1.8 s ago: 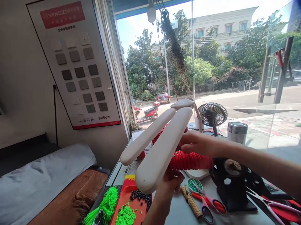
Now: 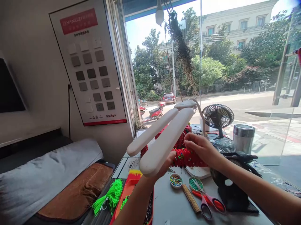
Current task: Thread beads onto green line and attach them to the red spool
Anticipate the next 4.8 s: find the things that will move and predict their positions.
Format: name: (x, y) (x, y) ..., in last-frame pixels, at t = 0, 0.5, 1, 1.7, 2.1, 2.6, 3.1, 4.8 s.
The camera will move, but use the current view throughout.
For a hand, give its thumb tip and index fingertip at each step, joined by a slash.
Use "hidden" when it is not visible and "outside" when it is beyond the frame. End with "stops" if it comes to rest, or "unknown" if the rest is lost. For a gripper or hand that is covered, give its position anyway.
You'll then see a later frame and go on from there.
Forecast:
right hand: (184, 140)/(187, 145) (180, 137)/(184, 143) (179, 135)/(183, 142) (178, 136)/(182, 142) (176, 136)/(176, 138) unknown

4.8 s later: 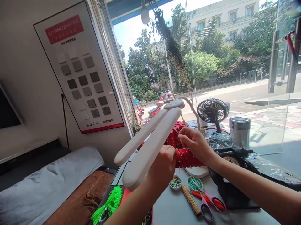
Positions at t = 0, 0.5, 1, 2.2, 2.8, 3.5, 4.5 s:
stack of red foam spools: (187, 158) (186, 158) (181, 158) (185, 161) (183, 162) (183, 161) hidden
right hand: (179, 136)/(182, 139) (178, 138)/(180, 142) (175, 154)/(176, 156) (175, 155)/(177, 157) (176, 157)/(177, 159) (176, 155)/(179, 154) unknown

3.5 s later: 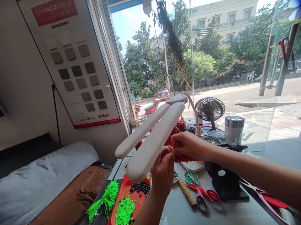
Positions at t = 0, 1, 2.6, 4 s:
left hand: (171, 158)/(173, 156) (175, 171)/(175, 168) unknown

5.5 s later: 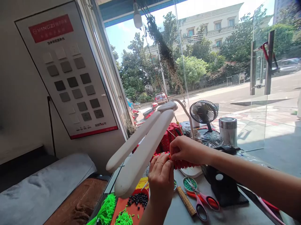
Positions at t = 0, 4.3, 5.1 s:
left hand: (170, 163)/(173, 161) (155, 162)/(154, 156) (181, 184)/(183, 177)

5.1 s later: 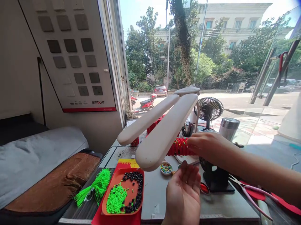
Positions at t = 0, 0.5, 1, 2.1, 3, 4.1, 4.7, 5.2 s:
left hand: (183, 168)/(186, 162) (185, 159)/(188, 154) (186, 159)/(189, 153) (189, 159)/(193, 154) (191, 159)/(193, 155) (192, 159)/(194, 154) (197, 162)/(199, 155) (197, 160)/(199, 155)

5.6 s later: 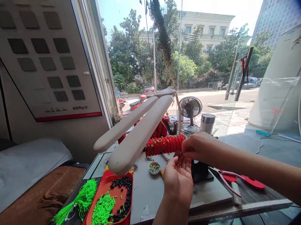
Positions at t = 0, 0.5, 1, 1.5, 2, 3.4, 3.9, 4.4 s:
left hand: (178, 157)/(179, 152) (184, 157)/(184, 150) (184, 155)/(184, 148) (180, 165)/(181, 160) (172, 157)/(172, 153) (170, 167)/(171, 164) (151, 150)/(153, 150) (155, 156)/(150, 153)
right hand: (190, 150)/(190, 154) (189, 136)/(191, 140) (181, 136)/(186, 134) (191, 163)/(189, 168) (185, 153)/(182, 155) (181, 177)/(180, 183) unknown

